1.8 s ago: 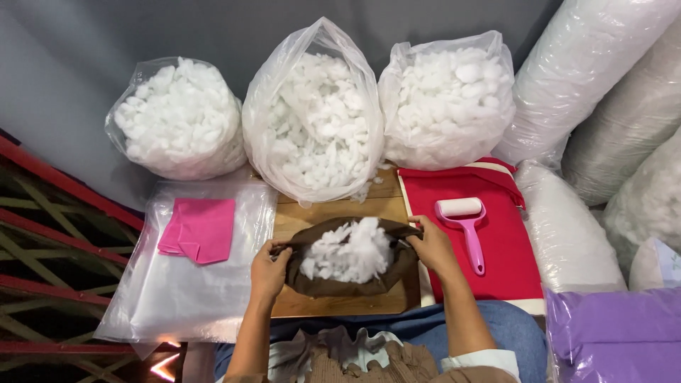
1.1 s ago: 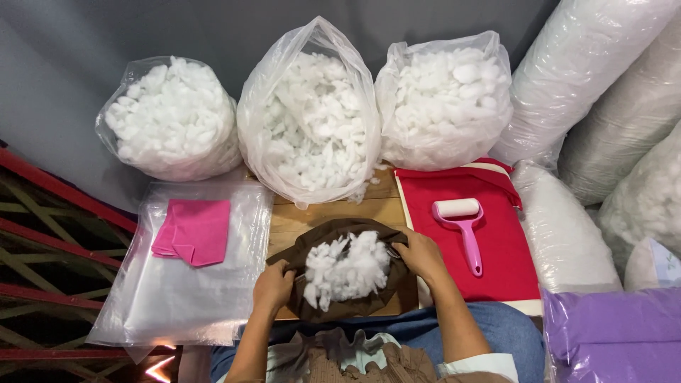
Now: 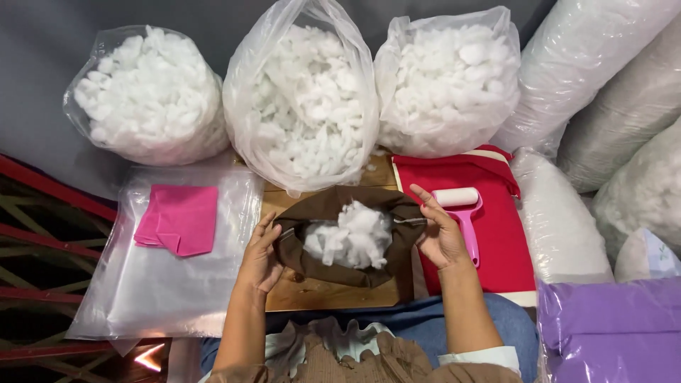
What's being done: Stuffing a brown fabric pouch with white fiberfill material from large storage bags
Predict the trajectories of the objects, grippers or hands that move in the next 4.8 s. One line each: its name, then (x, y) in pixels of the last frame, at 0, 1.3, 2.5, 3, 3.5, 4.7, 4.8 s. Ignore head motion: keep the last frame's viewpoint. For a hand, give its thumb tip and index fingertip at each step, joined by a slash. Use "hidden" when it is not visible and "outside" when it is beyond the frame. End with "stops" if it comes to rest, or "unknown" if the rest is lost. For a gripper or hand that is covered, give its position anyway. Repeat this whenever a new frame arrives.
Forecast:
brown fabric pouch: (349, 236) (343, 244) (340, 242) (334, 245) (328, 249) (350, 254) (347, 254)
left hand: (280, 227)/(274, 212) (282, 256)/(276, 217) (282, 251)/(277, 211) (282, 255)/(273, 215) (311, 291)/(316, 291) (285, 246)/(285, 231) (279, 250)/(282, 235)
right hand: (422, 210)/(415, 190) (404, 222)/(396, 218) (402, 223)/(395, 207) (393, 222)/(389, 204) (356, 221)/(351, 198) (400, 214)/(390, 207) (397, 215)/(386, 204)

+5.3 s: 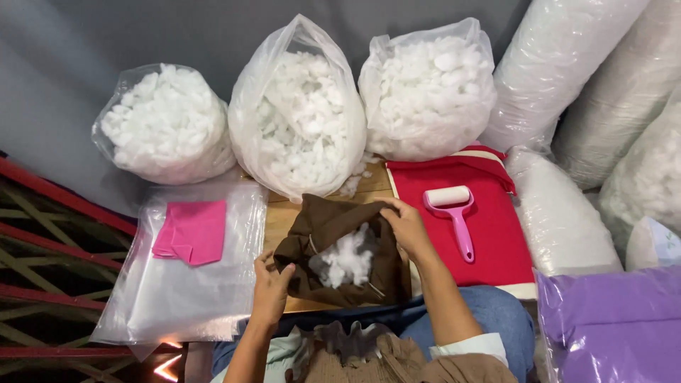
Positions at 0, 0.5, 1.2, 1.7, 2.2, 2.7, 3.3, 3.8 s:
brown fabric pouch: (340, 251) (341, 257) (308, 253) (344, 240) (328, 245) (338, 255) (330, 248) (326, 229)
left hand: (290, 266)/(273, 252) (311, 226)/(310, 216) (242, 219)/(229, 209) (289, 254)/(297, 238) (261, 260)/(251, 221) (273, 271)/(269, 227) (260, 271)/(253, 224) (253, 268)/(256, 219)
right hand: (384, 211)/(374, 199) (360, 251)/(367, 197) (374, 228)/(367, 219) (392, 210)/(403, 202) (399, 223)/(396, 207) (396, 231)/(400, 216) (398, 219)/(394, 218) (406, 232)/(401, 233)

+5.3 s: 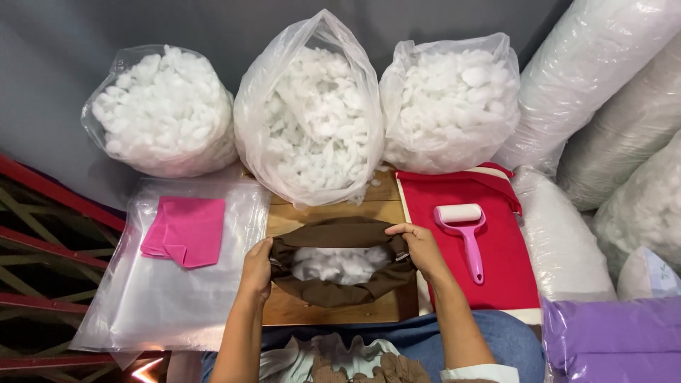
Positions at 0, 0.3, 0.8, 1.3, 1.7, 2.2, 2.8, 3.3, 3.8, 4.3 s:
brown fabric pouch: (338, 262) (342, 253) (344, 260) (336, 252) (342, 251) stops
left hand: (272, 239)/(279, 239) (278, 217)/(287, 225) (278, 227)/(286, 233) (274, 239)/(278, 249) (284, 214)/(290, 220) (281, 220)/(277, 217) (305, 253)/(316, 232) (330, 244)/(325, 220) (315, 158)/(311, 131) (318, 164)/(304, 142)
right hand: (405, 236)/(389, 230) (400, 229)/(394, 211) (389, 231)/(387, 227) (394, 225)/(394, 234) (393, 219)/(391, 225) (390, 218)/(391, 219) (363, 247)/(355, 231) (340, 249)/(345, 222) (323, 159)/(322, 135) (324, 162)/(336, 149)

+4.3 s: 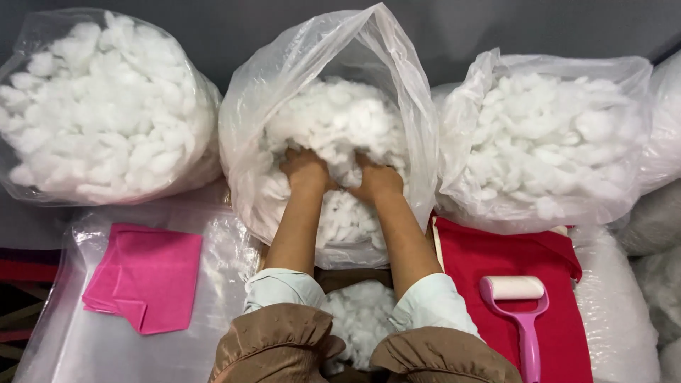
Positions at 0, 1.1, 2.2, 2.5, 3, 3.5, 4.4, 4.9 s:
left hand: (334, 189)/(316, 155) (337, 233)/(334, 208) (335, 346)/(332, 324) (350, 330)/(344, 333) (354, 333)/(351, 313) (343, 281)/(340, 257) (335, 309)/(339, 301) (290, 310)/(291, 298)
right hand: (342, 189)/(358, 169) (380, 232)/(387, 196) (390, 354)/(379, 348) (383, 358)/(379, 353) (361, 344)/(358, 308) (369, 300)/(374, 268) (393, 310)/(389, 299) (329, 346)/(319, 319)

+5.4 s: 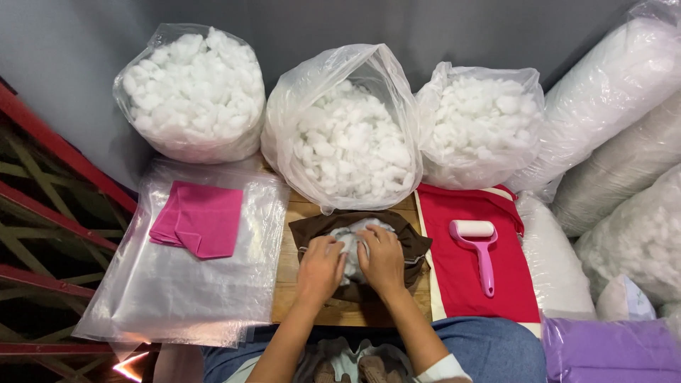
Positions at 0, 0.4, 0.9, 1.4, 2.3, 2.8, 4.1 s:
left hand: (345, 254)/(343, 245) (321, 246)/(329, 230) (328, 265)/(347, 240) (318, 242)/(326, 232) (355, 261)/(357, 234) (375, 162)/(381, 147) (355, 258)/(360, 248)
right hand: (361, 242)/(359, 235) (382, 250)/(370, 231) (369, 274)/(357, 241) (343, 249)/(343, 252) (359, 259)/(360, 234) (384, 161)/(387, 140) (375, 266)/(376, 266)

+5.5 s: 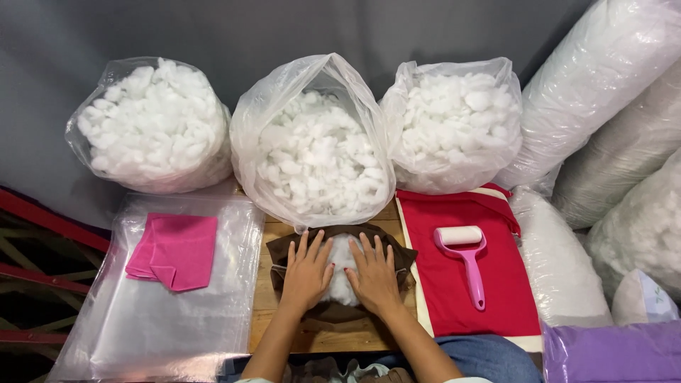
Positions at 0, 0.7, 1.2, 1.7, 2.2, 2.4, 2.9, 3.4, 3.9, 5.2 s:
left hand: (332, 263)/(331, 240) (310, 206)/(304, 178) (310, 195)/(312, 191) (313, 297)/(324, 276) (335, 280)/(335, 279) (319, 267)/(317, 249) (331, 257)/(334, 235) (327, 253)/(325, 253) (314, 259)/(315, 259) (345, 252)/(344, 244)
right hand: (347, 268)/(351, 242) (323, 207)/(318, 177) (336, 189)/(338, 185) (368, 297)/(348, 281) (354, 262)/(348, 247) (359, 267)/(349, 249) (353, 279)/(346, 258) (368, 281)/(364, 269) (367, 262)/(366, 255) (381, 289)/(379, 288)

